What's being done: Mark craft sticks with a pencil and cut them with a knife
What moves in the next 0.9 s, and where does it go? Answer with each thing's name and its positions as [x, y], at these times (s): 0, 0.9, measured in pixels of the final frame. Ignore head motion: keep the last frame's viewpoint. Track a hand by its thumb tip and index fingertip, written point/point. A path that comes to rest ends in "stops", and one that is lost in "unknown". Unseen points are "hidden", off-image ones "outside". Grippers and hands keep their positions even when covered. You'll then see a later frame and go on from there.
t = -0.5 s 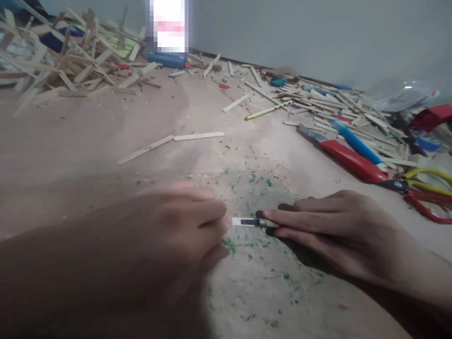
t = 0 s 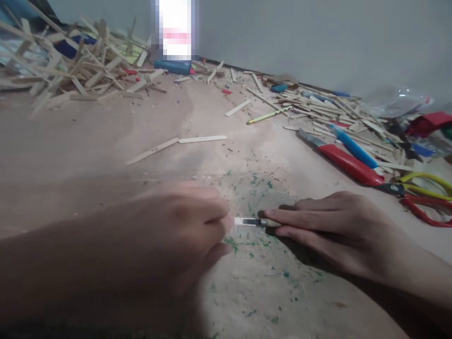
left hand: [228, 238]/[213, 252] [237, 236]/[221, 243]

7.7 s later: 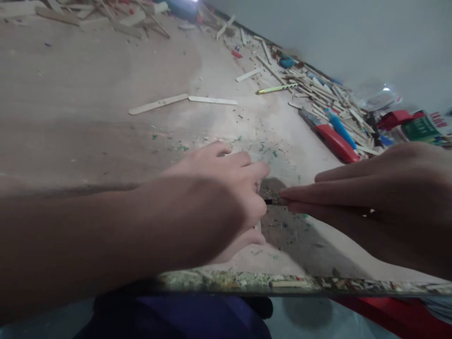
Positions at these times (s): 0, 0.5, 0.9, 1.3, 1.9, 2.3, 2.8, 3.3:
slim craft knife: [284, 202] [285, 203] [292, 190] [292, 151] [275, 153] [270, 155] [291, 143] [294, 148]
wooden craft stick: [259, 207] [256, 207] [266, 189] [256, 136] [232, 144] [231, 144] [228, 132] [239, 187]
left hand: [264, 237]/[244, 207] [263, 238]/[245, 201] [266, 175]/[274, 147] [272, 144]/[246, 181] [230, 146]/[213, 172] [225, 150]/[212, 171] [233, 137]/[206, 169] [234, 187]/[198, 197]
right hand: [289, 200]/[284, 213] [306, 205]/[282, 212] [297, 191]/[275, 193] [304, 152]/[273, 146] [288, 160]/[266, 179] [283, 165]/[256, 163] [302, 150]/[280, 151] [303, 147]/[281, 154]

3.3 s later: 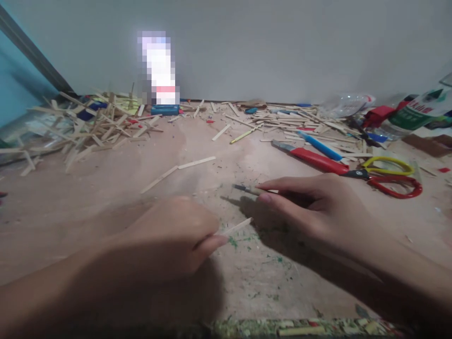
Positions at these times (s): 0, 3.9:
slim craft knife: [259, 192] [255, 233]
wooden craft stick: [229, 232] [240, 233]
left hand: [224, 233]/[197, 248] [246, 257]/[237, 213]
right hand: [264, 191]/[253, 198] [259, 233]/[247, 234]

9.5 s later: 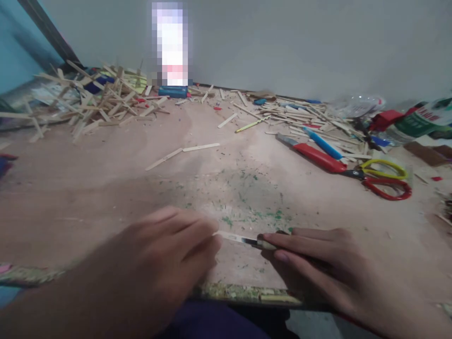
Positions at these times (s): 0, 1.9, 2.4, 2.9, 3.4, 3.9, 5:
slim craft knife: [268, 246] [262, 254] [257, 255] [254, 255] [253, 257] [255, 258] [253, 252]
wooden craft stick: [237, 238] [237, 247] [235, 250] [232, 249] [230, 251] [230, 249] [233, 249]
left hand: [208, 249]/[215, 260] [208, 255]/[231, 242] [230, 293]/[227, 252] [229, 290]/[224, 252] [232, 289]/[224, 259] [234, 289]/[225, 255] [228, 294]/[220, 255]
right hand: [280, 248]/[258, 248] [279, 262]/[254, 252] [276, 267]/[249, 250] [270, 264]/[243, 249] [271, 264]/[249, 251] [267, 265]/[248, 253] [261, 263]/[243, 250]

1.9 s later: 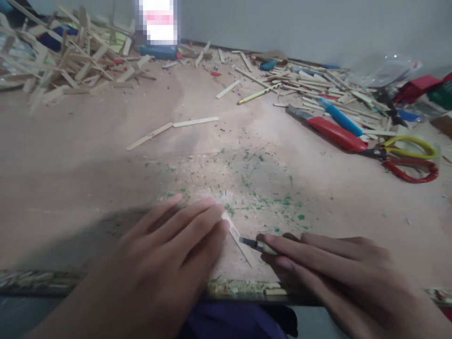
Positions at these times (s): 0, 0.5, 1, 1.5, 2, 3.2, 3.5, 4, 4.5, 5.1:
slim craft knife: [267, 249] [260, 248] [257, 250] [255, 251] [258, 252] [256, 246] [249, 250] [190, 184] [167, 198] [190, 170]
wooden craft stick: [237, 240] [234, 243] [231, 242] [228, 246] [229, 243] [231, 241] [222, 243] [157, 238] [170, 234] [172, 234]
left hand: [202, 252]/[229, 233] [228, 295]/[224, 246] [227, 292]/[221, 245] [231, 293]/[221, 254] [234, 293]/[223, 249] [225, 289]/[217, 249] [229, 306]/[210, 252] [131, 251]/[151, 247] [147, 238]/[153, 247] [146, 236]/[156, 244]
right hand: [287, 258]/[256, 246] [282, 261]/[251, 243] [276, 259]/[244, 244] [277, 259]/[251, 244] [272, 261]/[249, 247] [266, 259]/[244, 242] [264, 256]/[238, 249] [192, 194]/[181, 183] [176, 206]/[155, 197] [194, 179]/[180, 172]

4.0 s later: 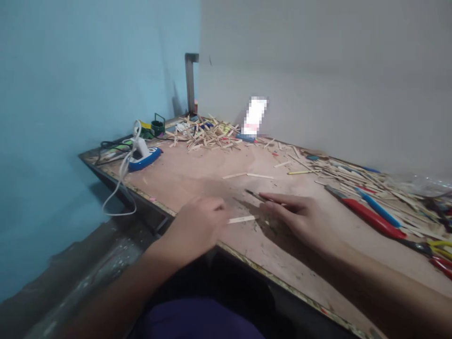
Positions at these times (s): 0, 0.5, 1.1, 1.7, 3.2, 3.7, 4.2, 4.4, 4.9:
slim craft knife: [263, 200] [256, 198] [269, 191] [257, 217] [256, 225] [254, 223] [253, 221] [255, 224] [257, 224]
wooden craft stick: [235, 220] [240, 224] [242, 224] [240, 217] [244, 233] [244, 233] [243, 228] [243, 229] [242, 221]
left hand: [223, 219]/[228, 225] [228, 220]/[227, 227] [229, 218]/[230, 226] [229, 213]/[240, 215] [247, 247]/[247, 214] [246, 244]/[247, 214] [248, 238]/[247, 215] [247, 241]/[246, 214] [235, 231]/[234, 239]
right hand: [264, 203]/[255, 198] [260, 203]/[249, 197] [270, 195]/[262, 191] [268, 215]/[256, 221] [268, 231]/[257, 233] unknown

